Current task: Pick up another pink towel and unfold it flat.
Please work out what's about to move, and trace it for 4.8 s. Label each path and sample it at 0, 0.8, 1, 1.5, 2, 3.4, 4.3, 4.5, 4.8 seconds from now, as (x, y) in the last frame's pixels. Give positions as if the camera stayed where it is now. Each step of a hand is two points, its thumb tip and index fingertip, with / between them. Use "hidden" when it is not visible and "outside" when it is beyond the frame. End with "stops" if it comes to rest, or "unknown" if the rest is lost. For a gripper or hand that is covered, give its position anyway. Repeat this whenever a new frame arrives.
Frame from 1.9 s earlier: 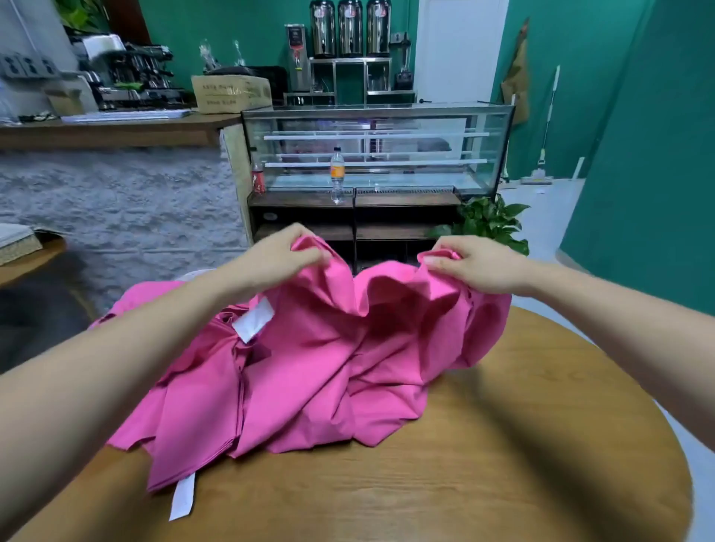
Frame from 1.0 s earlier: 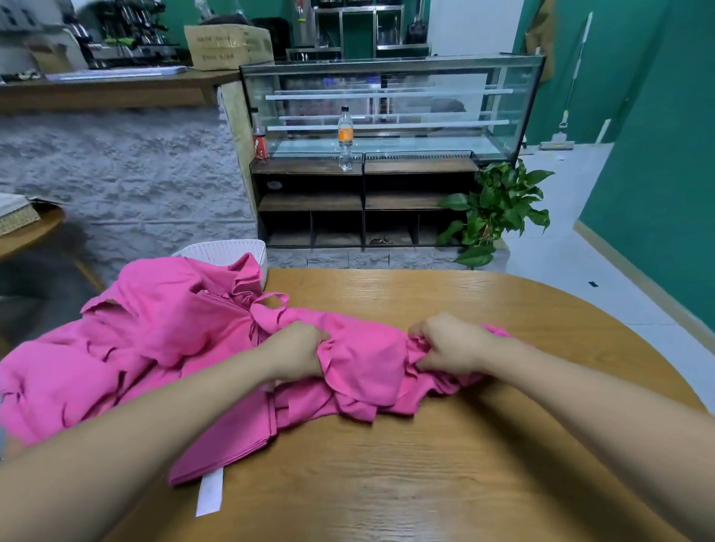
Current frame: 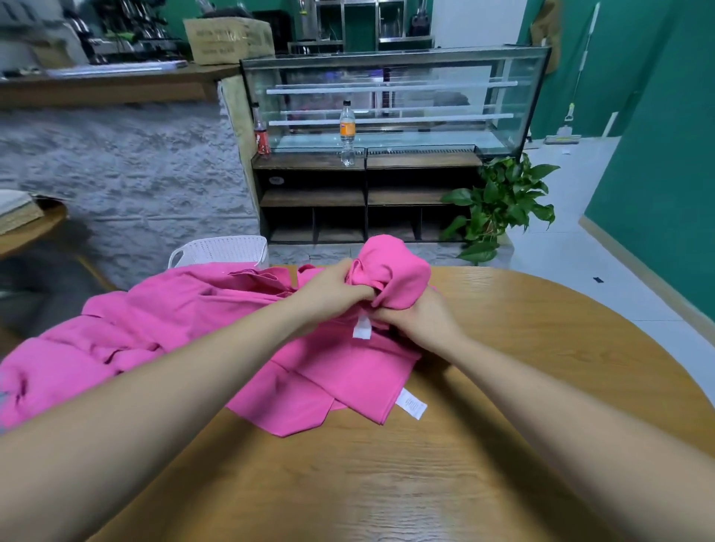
large pink towel: (382, 288) (399, 263) (414, 251) (401, 267) (355, 281) (376, 293) (403, 147) (403, 155) (408, 297)
crumpled bunch of pink towels: (168, 324) (158, 318) (159, 314) (142, 335) (155, 350) (168, 353) stops
left hand: (371, 293)/(369, 285) (289, 336)/(290, 316) (258, 328)/(251, 331) (167, 256)/(153, 270) (190, 345)/(187, 272) (382, 308)/(352, 235) (379, 86)/(388, 74) (378, 129)/(396, 84) (354, 275)/(370, 262)
right hand: (369, 315)/(387, 313) (436, 242)/(456, 248) (457, 219)/(470, 225) (439, 224)/(450, 226) (383, 246)/(399, 248) (395, 270)/(423, 273) (462, 102)/(468, 95) (451, 138)/(459, 120) (446, 294)/(448, 263)

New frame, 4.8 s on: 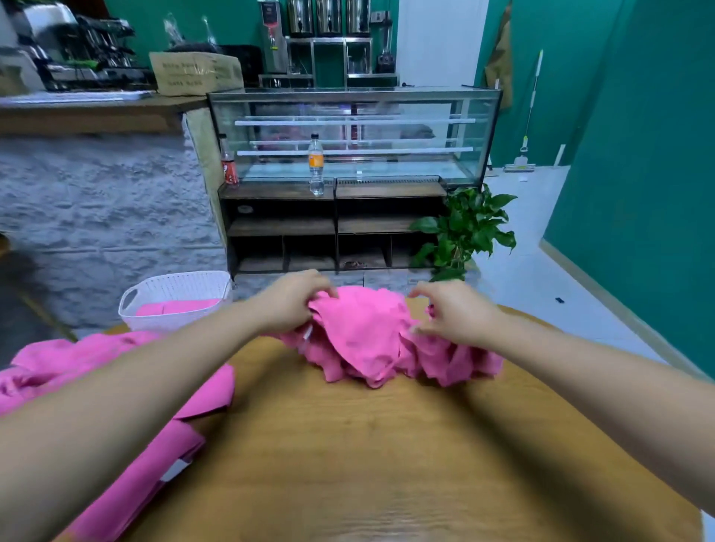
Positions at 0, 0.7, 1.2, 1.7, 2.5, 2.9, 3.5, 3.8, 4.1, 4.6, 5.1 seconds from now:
large pink towel: (374, 335) (377, 398) (386, 417) (384, 449) (374, 369) (374, 394) (383, 432) (387, 426) (383, 417) (378, 403) (384, 406)
left hand: (319, 314)/(335, 300) (334, 364)/(336, 366) (348, 424)/(346, 380) (339, 420)/(333, 405) (337, 330)/(327, 313) (333, 361)/(320, 326) (342, 439)/(324, 380) (328, 365)/(322, 343) (352, 360)/(343, 335) (338, 327)/(325, 311) (345, 352)/(333, 327)
right hand: (412, 332)/(413, 299) (418, 360)/(425, 369) (421, 426)/(426, 386) (425, 423)/(419, 412) (391, 338)/(393, 315) (393, 364)/(395, 332) (400, 456)/(398, 395) (425, 350)/(422, 332) (392, 368)/(390, 348) (393, 334)/(398, 316) (412, 361)/(413, 346)

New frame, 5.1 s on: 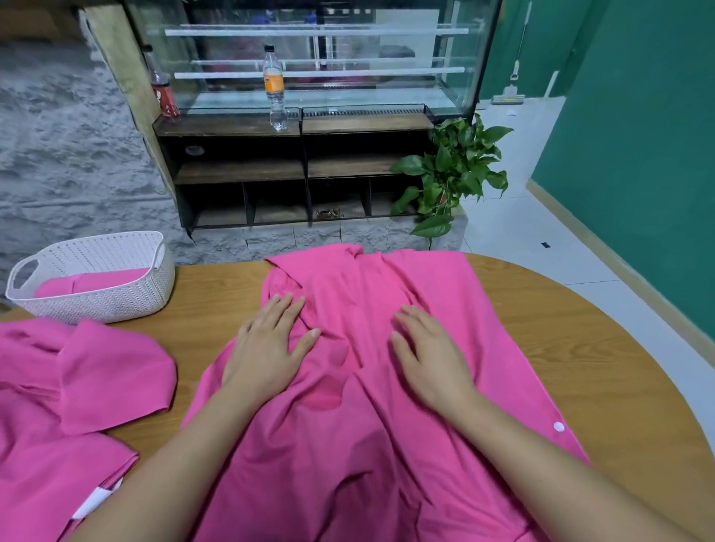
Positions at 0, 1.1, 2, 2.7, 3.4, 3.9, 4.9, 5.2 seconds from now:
large pink towel: (363, 391) (394, 384) (389, 388) (376, 378) (371, 370) (377, 365) (399, 419) (397, 416)
left hand: (313, 330)/(299, 298) (318, 335)/(305, 303) (273, 325)/(261, 299) (240, 300)/(213, 290) (255, 280)/(250, 273) (249, 268)/(233, 259) (234, 353)/(218, 337) (275, 401)/(264, 374)
right hand: (396, 336)/(397, 317) (448, 269)/(450, 272) (411, 307)/(423, 281) (367, 298)/(376, 269) (347, 297)/(353, 272) (347, 284)/(353, 261) (406, 386)/(413, 354) (401, 365)/(405, 348)

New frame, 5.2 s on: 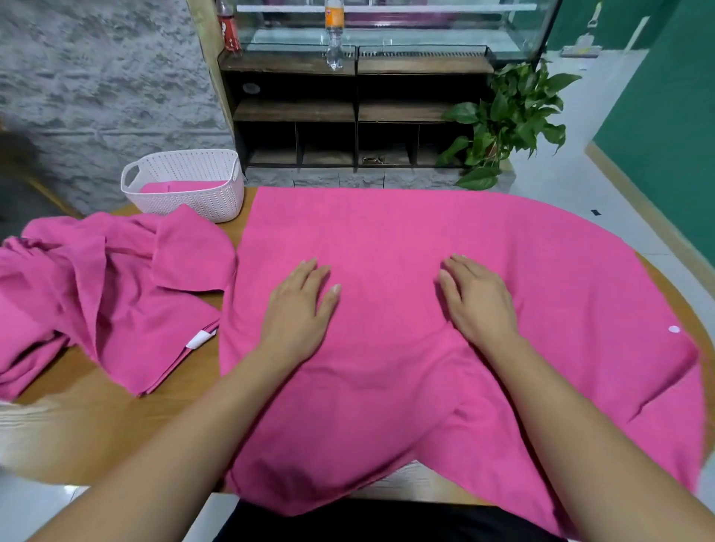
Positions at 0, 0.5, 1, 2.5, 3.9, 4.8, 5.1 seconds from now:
large pink towel: (430, 330) (428, 335) (438, 343) (432, 358) (437, 354) stops
crumpled bunch of pink towels: (112, 285) (112, 285) (112, 285) (112, 285) (66, 292) (76, 292) (63, 299)
left hand: (335, 288)/(324, 272) (321, 298)/(315, 275) (367, 455)/(366, 427) (145, 500)/(177, 475) (146, 260)/(144, 259) (81, 269)/(88, 290) (188, 288)/(116, 276)
right hand: (443, 274)/(447, 265) (446, 292)/(452, 272) (371, 474)/(385, 446) (434, 486)/(431, 494) (349, 330)/(351, 320) stops

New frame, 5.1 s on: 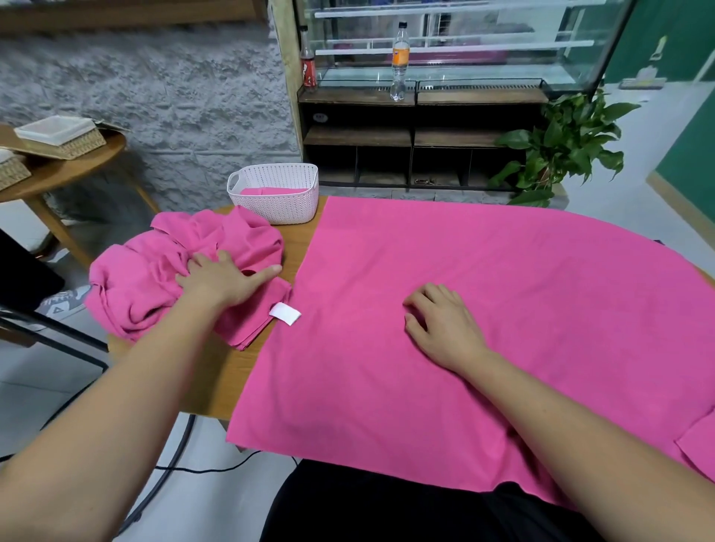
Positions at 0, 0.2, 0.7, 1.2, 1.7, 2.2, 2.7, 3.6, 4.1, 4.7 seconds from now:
large pink towel: (492, 330) (492, 330) (492, 330) (492, 330) (492, 330) (492, 330) (498, 351) (492, 340) (492, 340) (493, 331)
crumpled bunch of pink towels: (184, 272) (183, 271) (186, 265) (188, 262) (201, 275) stops
left hand: (279, 269)/(220, 258) (274, 283)/(230, 258) (219, 291)/(231, 278) (196, 288)/(218, 282) (318, 259)/(328, 254) (483, 316)/(486, 307) (497, 322)/(497, 303) (476, 354)/(478, 334) (432, 398)/(438, 366) (454, 444)/(452, 386)
right hand: (411, 317)/(412, 309) (410, 317)/(412, 309) (411, 317)/(412, 310) (411, 317)/(413, 310) (440, 317)/(440, 313) (600, 378)/(598, 362) outside (511, 438)/(510, 405) (456, 487)/(438, 426) (505, 421)/(503, 413)

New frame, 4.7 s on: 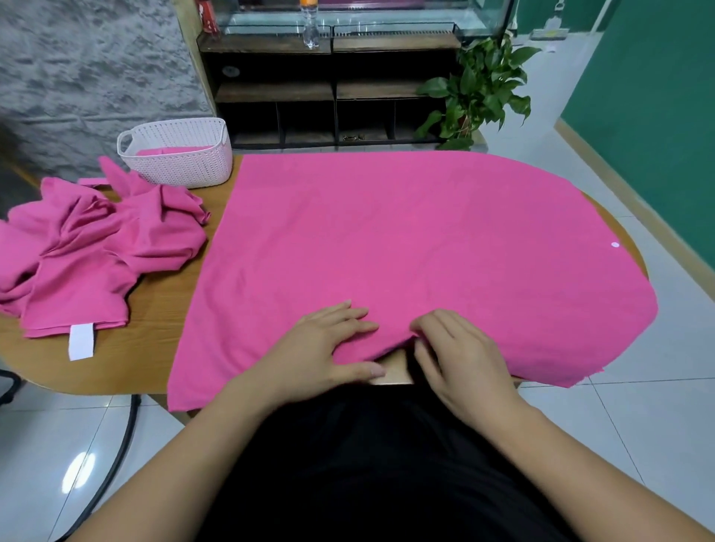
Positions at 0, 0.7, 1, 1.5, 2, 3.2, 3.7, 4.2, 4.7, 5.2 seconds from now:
large pink towel: (408, 263) (413, 255) (404, 263) (401, 243) (396, 243) (395, 250) (396, 261) (397, 281) (397, 257) (397, 268)
left hand: (378, 369)/(377, 321) (293, 304)/(300, 301) (301, 302)/(297, 310) (288, 244)/(290, 238) (296, 247)/(303, 226) (285, 237)/(293, 218) (290, 258)/(297, 234) (286, 303)/(297, 275) (288, 235)/(291, 215) (288, 250)/(292, 227)
right hand: (422, 341)/(421, 334) (445, 300)/(449, 303) (431, 310)/(438, 321) (414, 232)/(420, 239) (410, 236)/(408, 228) (415, 223)/(411, 211) (420, 245)/(413, 229) (437, 297)/(427, 277) (420, 222)/(415, 207) (420, 246)/(412, 230)

